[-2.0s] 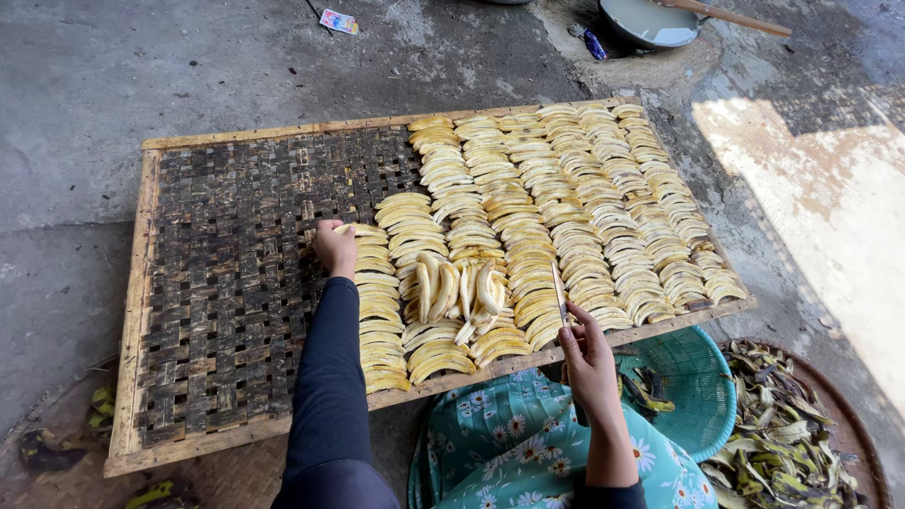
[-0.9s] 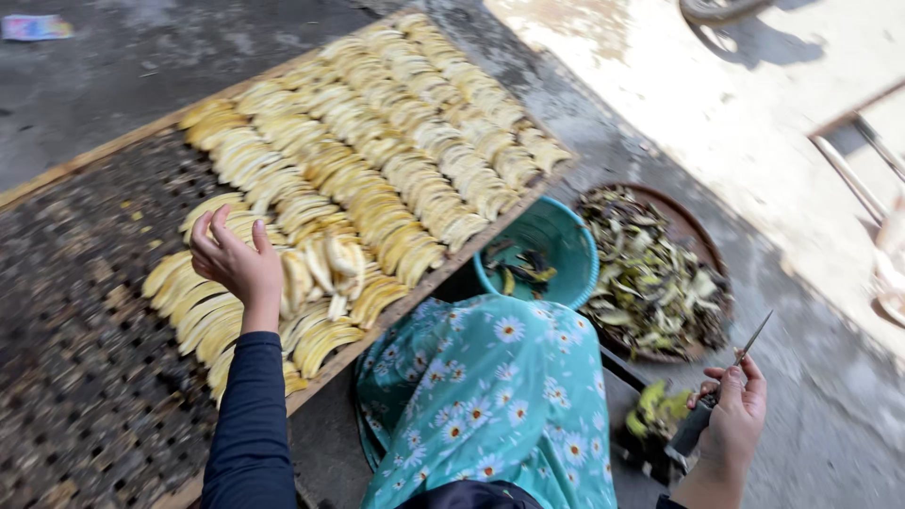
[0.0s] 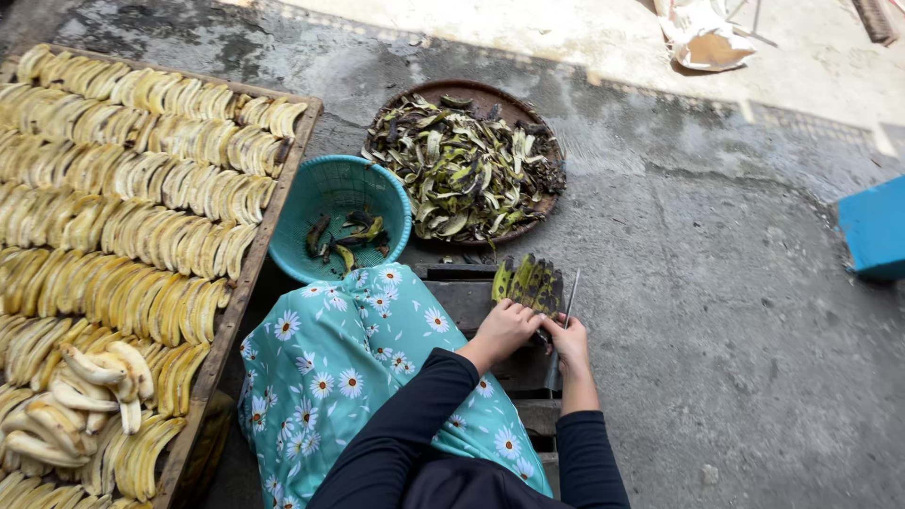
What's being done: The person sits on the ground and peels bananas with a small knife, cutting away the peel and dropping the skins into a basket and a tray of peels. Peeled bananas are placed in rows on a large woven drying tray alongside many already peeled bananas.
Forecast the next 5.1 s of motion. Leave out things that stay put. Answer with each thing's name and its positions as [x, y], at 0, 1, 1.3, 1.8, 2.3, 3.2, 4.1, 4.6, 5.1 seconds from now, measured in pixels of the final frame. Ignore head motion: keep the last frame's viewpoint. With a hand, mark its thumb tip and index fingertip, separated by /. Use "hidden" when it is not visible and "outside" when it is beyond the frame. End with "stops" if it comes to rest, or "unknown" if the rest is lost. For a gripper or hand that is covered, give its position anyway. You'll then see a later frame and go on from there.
small knife: [564, 328] [545, 255] [473, 214] [446, 184] [463, 207] [373, 188] [416, 179] [400, 168] [400, 169]
bunch of green bananas: [529, 288] [506, 292] stops
banana: hidden [512, 219] [455, 202] [436, 185] [386, 165] [358, 185] [391, 175] [386, 176] [389, 187]
left hand: [531, 325]/[538, 316] [518, 224]/[518, 206] [445, 208]/[445, 184] [428, 194]/[430, 169] [364, 163]/[355, 146] [377, 181]/[349, 171] [403, 176]/[404, 168] [389, 177]/[403, 176] [372, 181]/[389, 176]
right hand: [539, 310]/[551, 310] [516, 253]/[537, 234] [471, 225]/[486, 181] [448, 195]/[453, 180] [474, 181]/[455, 199] [392, 207]/[383, 168] [407, 184]/[403, 167] [402, 183]/[409, 180] [401, 181]/[408, 180]

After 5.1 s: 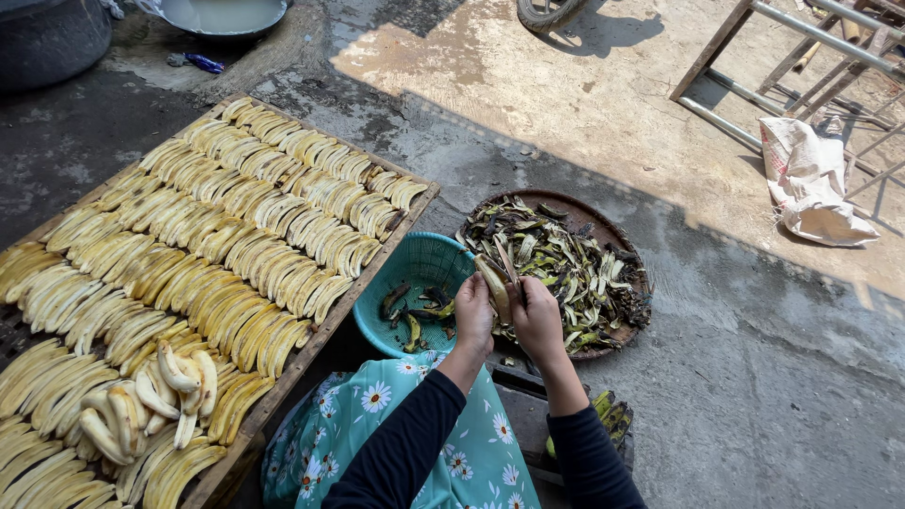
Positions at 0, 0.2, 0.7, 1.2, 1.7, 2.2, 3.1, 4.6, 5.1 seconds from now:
small knife: [512, 274] [518, 276] [539, 269] [532, 282] [578, 268] [602, 245] [597, 235] [521, 353] [495, 368]
banana: [493, 286] [493, 286] [510, 289] [509, 299] [527, 311] [513, 300] [470, 284] [463, 293] [455, 295]
left hand: [476, 275]/[493, 274] [476, 271]/[489, 271] [499, 269]/[506, 271] [492, 276]/[526, 299] [525, 300]/[534, 279] [475, 264]/[510, 262] [450, 254]/[459, 246] [432, 254]/[444, 244] [438, 258]/[450, 254]
right hand: [510, 286]/[516, 286] [510, 285]/[510, 291] [522, 281]/[519, 273] [520, 290]/[520, 286] [558, 259]/[557, 256] [575, 244]/[593, 233] [581, 255]/[612, 226] [520, 332]/[512, 299] [491, 342]/[482, 310]

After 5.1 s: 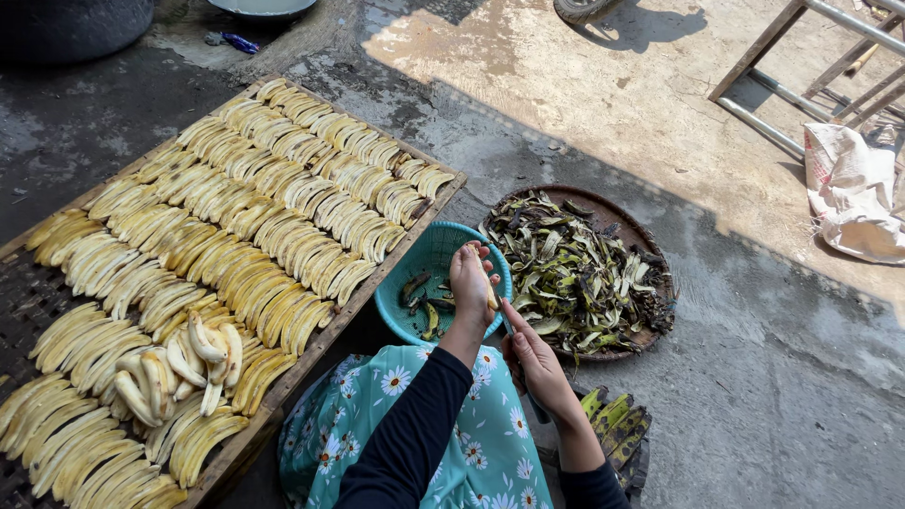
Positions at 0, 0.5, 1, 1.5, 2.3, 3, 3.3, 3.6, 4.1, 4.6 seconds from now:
small knife: [518, 362] [505, 331] [502, 323] [499, 306] [514, 269] [692, 404] [694, 432] [708, 456] [719, 469] [730, 483]
banana: [485, 286] [487, 284] [488, 284] [487, 286] [434, 275] [190, 373] stops
left hand: [465, 248]/[477, 245] [461, 247]/[476, 245] [466, 252]/[479, 251] [468, 255]/[482, 251] [454, 255]/[461, 245] [254, 295]/[230, 277] [650, 430]/[648, 353] [766, 474]/[848, 416] [773, 476]/[827, 409] [607, 441]/[573, 386]
right hand: [516, 336]/[507, 303] [508, 330]/[502, 298] [498, 318]/[496, 286] [493, 303]/[492, 268] [510, 273]/[508, 225] [681, 422]/[719, 395] [679, 438]/[716, 409] [696, 473]/[734, 444] [708, 470]/[747, 446] [718, 501]/[758, 476]

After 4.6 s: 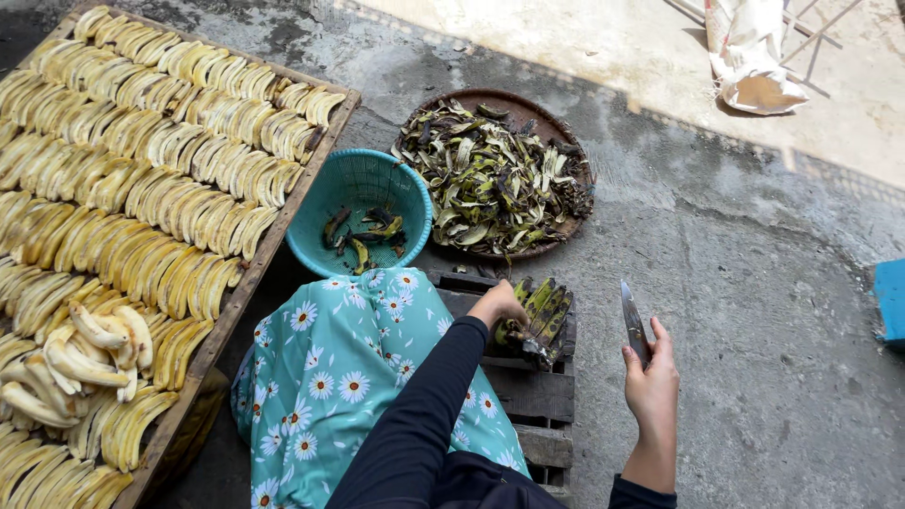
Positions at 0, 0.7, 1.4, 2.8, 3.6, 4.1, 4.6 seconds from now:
small knife: [635, 331] [597, 309] [550, 282] [501, 258] [489, 263] [437, 243] [527, 210]
bunch of green bananas: [534, 320] [533, 341] [510, 343] stops
banana: hidden [519, 316] [497, 262] [469, 232] [396, 190] [402, 201] [442, 226]
left hand: [533, 324]/[500, 284] [513, 346]/[520, 303] [508, 274]/[494, 248] [461, 225]/[469, 209] [395, 186]/[397, 182] [393, 187]/[396, 177] [430, 201]/[462, 204]
right hand: [626, 348]/[656, 319] [589, 327]/[612, 297] [549, 304]/[569, 270] [516, 226]/[488, 230] [474, 220]/[475, 185] [437, 252]/[429, 216] [510, 171]/[502, 151]

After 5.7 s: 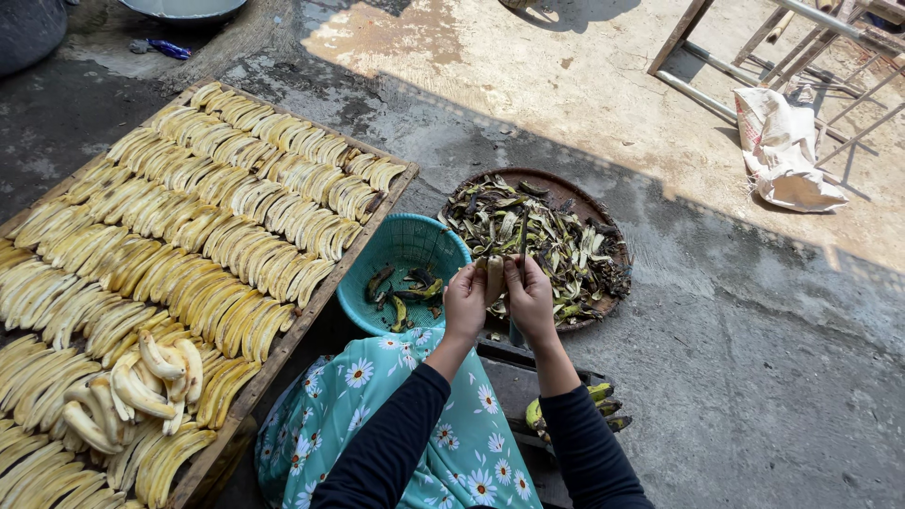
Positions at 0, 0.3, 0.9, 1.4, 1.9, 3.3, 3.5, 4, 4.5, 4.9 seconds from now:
small knife: [519, 280] [519, 280] [571, 253] [556, 263] [563, 238] [487, 342] [479, 340] [471, 338] [468, 336] [466, 324]
banana: [493, 279] [488, 279] [501, 292] [495, 287] [496, 291] [452, 289] [451, 295] [447, 296] [453, 297] [455, 296]
left hand: [482, 268]/[489, 265] [478, 268]/[474, 276] [512, 304]/[504, 259] [503, 278]/[494, 257] [507, 284]/[496, 260] [419, 252]/[437, 250] [412, 252]/[431, 246] [409, 248]/[428, 250] [416, 251]/[433, 255] [424, 261]/[443, 263]
right hand: [508, 264]/[502, 268] [505, 274]/[501, 272] [560, 238]/[558, 244] [536, 252]/[543, 238] [542, 254]/[555, 238] [488, 332]/[474, 304] [482, 337]/[470, 308] [475, 337]/[465, 308] [471, 332]/[461, 303] [466, 324]/[459, 294]

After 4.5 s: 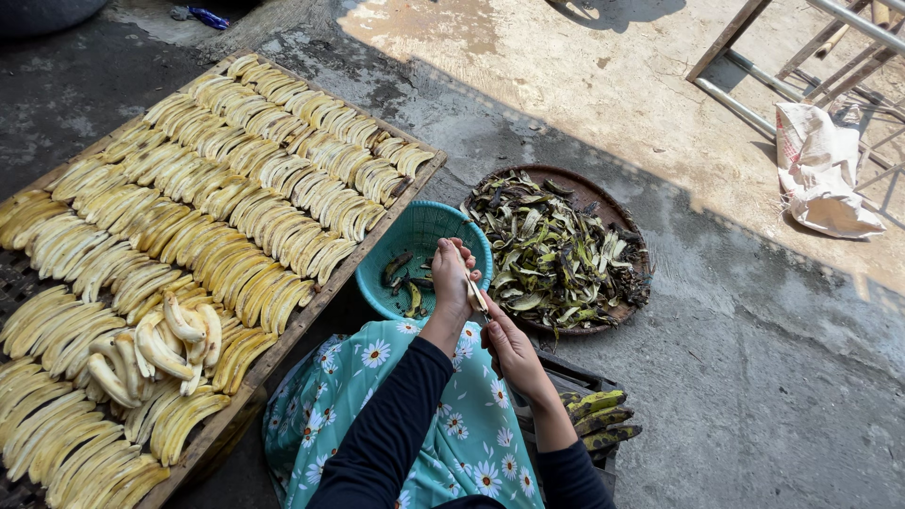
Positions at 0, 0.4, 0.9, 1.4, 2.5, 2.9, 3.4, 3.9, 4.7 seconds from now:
small knife: [488, 328] [486, 316] [492, 312] [522, 282] [663, 475] [634, 484] [634, 487] [649, 491] [575, 315]
banana: [474, 288] [476, 288] [484, 292] [464, 266] [171, 330] stops
banana: hidden hidden hidden hidden hidden hidden [594, 405] [592, 368] [566, 311]
left hand: [441, 239]/[458, 244] [448, 249]/[467, 253] [460, 254]/[478, 256] [472, 244]/[472, 235] [505, 278]/[493, 247] [579, 432]/[593, 385] [582, 412]/[602, 398] [601, 395]/[587, 363] [567, 304]/[579, 282]
right hand: [491, 324]/[483, 295] [486, 315]/[482, 285] [489, 304]/[485, 276] [506, 275]/[502, 231] [650, 437]/[664, 440] [628, 453]/[636, 445] [630, 453]/[637, 445] [655, 445]/[665, 438] [579, 333]/[603, 302]

